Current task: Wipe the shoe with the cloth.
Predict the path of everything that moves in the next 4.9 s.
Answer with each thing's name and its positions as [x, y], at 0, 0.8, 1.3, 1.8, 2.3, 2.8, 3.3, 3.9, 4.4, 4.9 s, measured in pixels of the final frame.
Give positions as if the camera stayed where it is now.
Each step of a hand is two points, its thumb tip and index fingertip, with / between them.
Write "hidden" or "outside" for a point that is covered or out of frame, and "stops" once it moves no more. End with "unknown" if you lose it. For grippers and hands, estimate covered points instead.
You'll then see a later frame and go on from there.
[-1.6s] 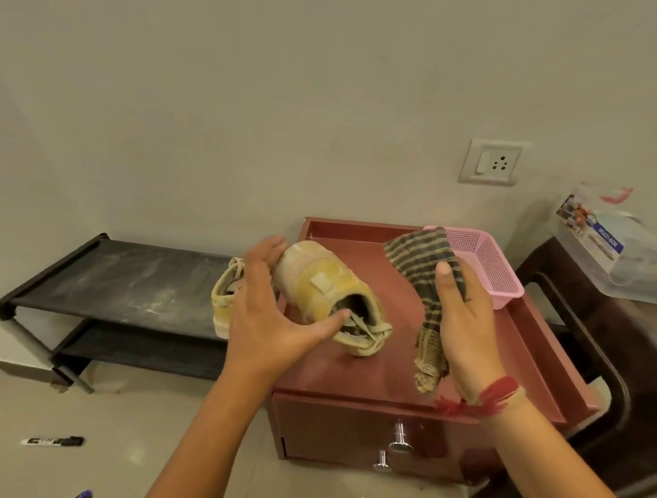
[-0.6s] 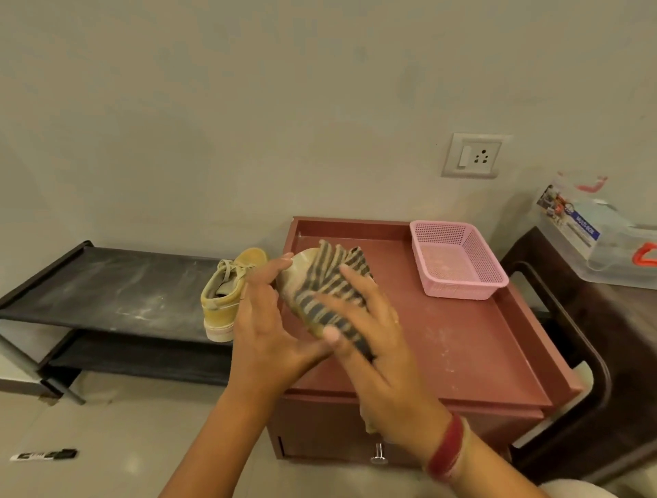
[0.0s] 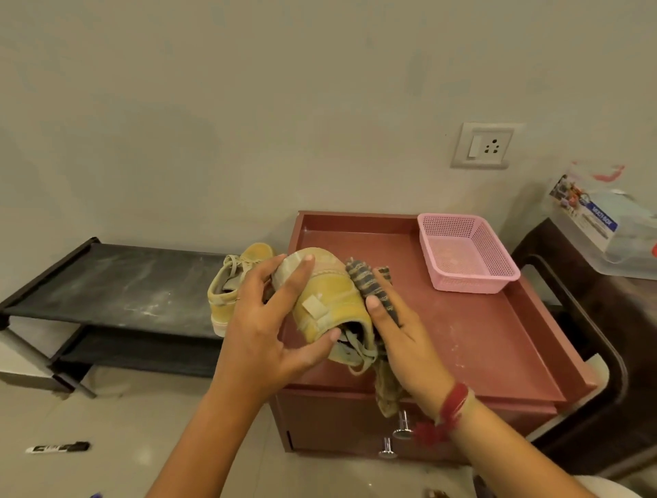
yellow sneaker: [328, 306] [314, 300] [313, 299] [314, 296] [321, 299] [308, 319] [315, 317] [325, 310] [314, 318] [313, 316]
striped cloth: [376, 306] [342, 300] [346, 305] [346, 308] [367, 311] [323, 324] [332, 317] [323, 322] [353, 315] [371, 325]
left hand: [337, 325]/[309, 256] [345, 318]/[303, 261] [352, 329]/[295, 269] [355, 328]/[296, 268] [337, 321]/[289, 265] [299, 346]/[270, 282] [305, 348]/[278, 281] [306, 351]/[281, 287] [307, 344]/[278, 284] [304, 331]/[270, 281]
right hand: [361, 301]/[351, 267] [337, 310]/[318, 282] [344, 319]/[324, 301] [328, 334]/[315, 311] [360, 280]/[346, 270] [305, 335]/[290, 305] [313, 324]/[299, 300] [296, 337]/[280, 310] [332, 298]/[326, 274] [361, 280]/[360, 257]

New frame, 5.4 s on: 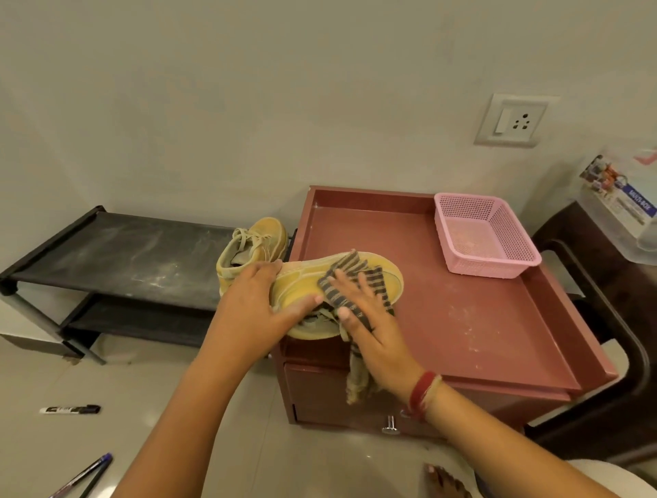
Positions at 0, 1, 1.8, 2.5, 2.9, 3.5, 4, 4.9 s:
striped cloth: [357, 300] [361, 306] [358, 286] [345, 294] [382, 298] [382, 301] [405, 313] [377, 321]
left hand: [323, 297]/[283, 254] [321, 309]/[285, 260] [326, 310]/[293, 263] [327, 313]/[295, 265] [328, 312]/[292, 262] [327, 311]/[293, 262] [315, 294]/[294, 261] [320, 294]/[291, 255]
right hand: [337, 307]/[327, 274] [347, 308]/[335, 278] [343, 264]/[333, 240] [321, 304]/[302, 281] [358, 269]/[352, 254] [358, 278]/[359, 252] [401, 260]/[409, 245] [381, 287]/[358, 278]

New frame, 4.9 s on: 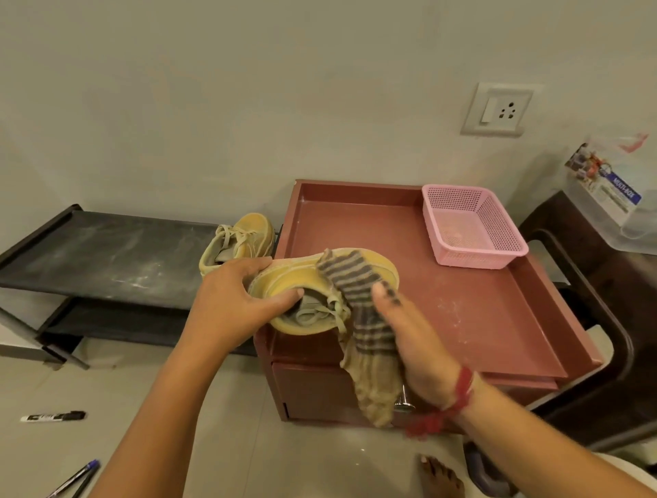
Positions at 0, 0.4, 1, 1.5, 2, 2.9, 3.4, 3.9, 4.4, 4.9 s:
yellow sneaker: [320, 290] [324, 283] [327, 285] [327, 287] [321, 292] [329, 298] [372, 279] [389, 290] [348, 282] [347, 278]
striped cloth: [365, 318] [390, 287] [396, 292] [404, 291] [386, 285] [444, 288] [450, 243] [438, 285] [370, 246] [382, 260]
left hand: [306, 291]/[276, 252] [296, 279]/[284, 262] [297, 279]/[285, 268] [297, 284]/[287, 268] [303, 311]/[285, 275] [301, 331]/[290, 271] [396, 313]/[341, 178] [425, 330]/[352, 207] [385, 303]/[315, 208] [385, 301]/[299, 205]
right hand: [369, 283]/[346, 275] [363, 282]/[359, 262] [362, 305]/[358, 280] [395, 308]/[370, 276] [356, 284]/[360, 253] [466, 257]/[454, 252] [435, 227]/[446, 167] [411, 246]/[396, 223] [353, 270]/[334, 233] [363, 263]/[341, 227]

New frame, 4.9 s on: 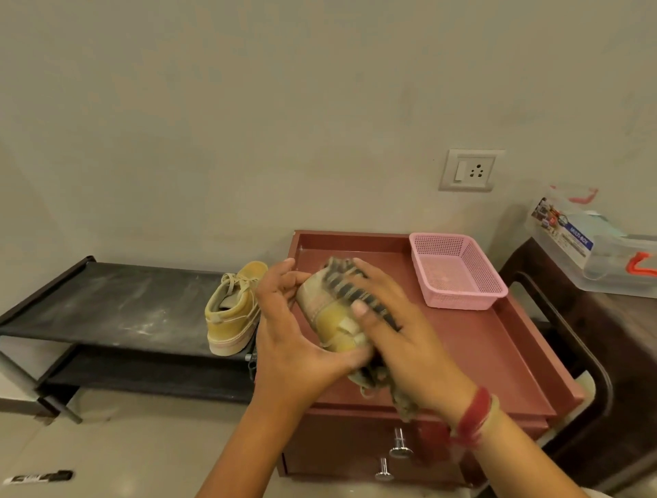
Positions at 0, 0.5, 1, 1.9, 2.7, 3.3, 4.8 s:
yellow sneaker: [337, 318] [337, 316] [319, 318] [296, 340] [331, 336] [310, 355] [323, 344]
striped cloth: [364, 303] [375, 305] [360, 311] [355, 313] [325, 331] [347, 327] [339, 326]
left hand: [370, 339]/[297, 258] [374, 340]/[297, 265] [345, 343]/[276, 270] [298, 372]/[274, 280] [308, 380]/[289, 321] [299, 392]/[275, 332] [312, 385]/[290, 320]
right hand: [349, 305]/[331, 276] [349, 279]/[338, 257] [340, 298]/[327, 267] [352, 291]/[337, 282] [298, 361]/[284, 324] [308, 337]/[306, 308] [315, 348]/[306, 314]

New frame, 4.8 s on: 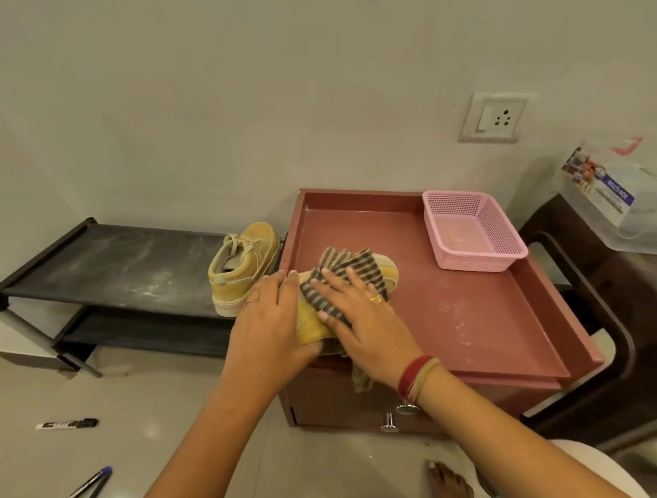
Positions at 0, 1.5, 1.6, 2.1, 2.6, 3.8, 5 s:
yellow sneaker: [331, 306] [327, 304] [327, 303] [328, 300] [327, 298] [329, 295] [344, 282]
striped cloth: [347, 287] [355, 284] [370, 286] [375, 286] [376, 286] [388, 302] [344, 273]
left hand: [319, 347]/[295, 282] [323, 339]/[296, 273] [322, 338]/[297, 272] [325, 334]/[297, 268] [326, 330]/[296, 263] [328, 332]/[295, 264] [324, 316]/[259, 222]
right hand: [322, 310]/[313, 275] [326, 296]/[318, 264] [345, 273]/[341, 246] [351, 271]/[348, 246] [354, 267]/[353, 245] [378, 263]/[377, 244] [283, 288]/[274, 248]

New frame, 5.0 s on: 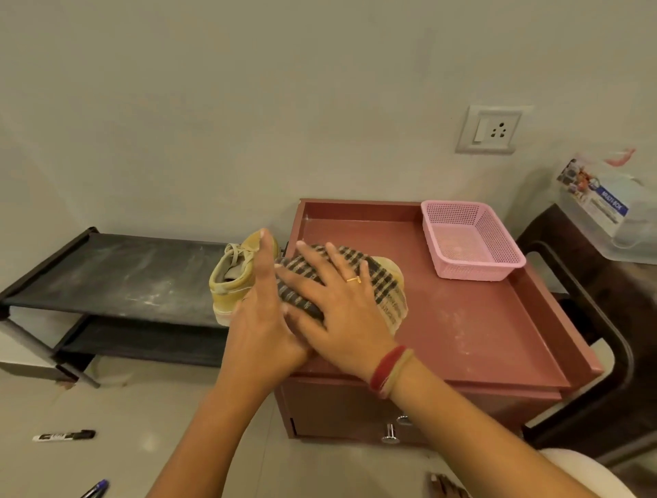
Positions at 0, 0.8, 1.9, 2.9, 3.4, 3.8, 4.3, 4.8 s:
yellow sneaker: [344, 293] [324, 291] [340, 289] [343, 278] [350, 273] [340, 275] [327, 263] [326, 267]
striped cloth: [344, 284] [330, 274] [388, 283] [414, 284] [433, 281] [397, 275] [367, 281] [361, 294]
left hand: [324, 327]/[261, 235] [316, 337]/[260, 234] [326, 323]/[321, 241] [333, 267]/[290, 254] [354, 322]/[321, 229] [356, 316]/[321, 225] [355, 302]/[310, 221] [352, 304]/[312, 230]
right hand: [283, 299]/[275, 260] [292, 281]/[287, 243] [380, 262]/[365, 250] [431, 249]/[416, 248] [446, 245]/[435, 243] [372, 289]/[362, 244] [361, 287]/[345, 258] [355, 292]/[336, 273]

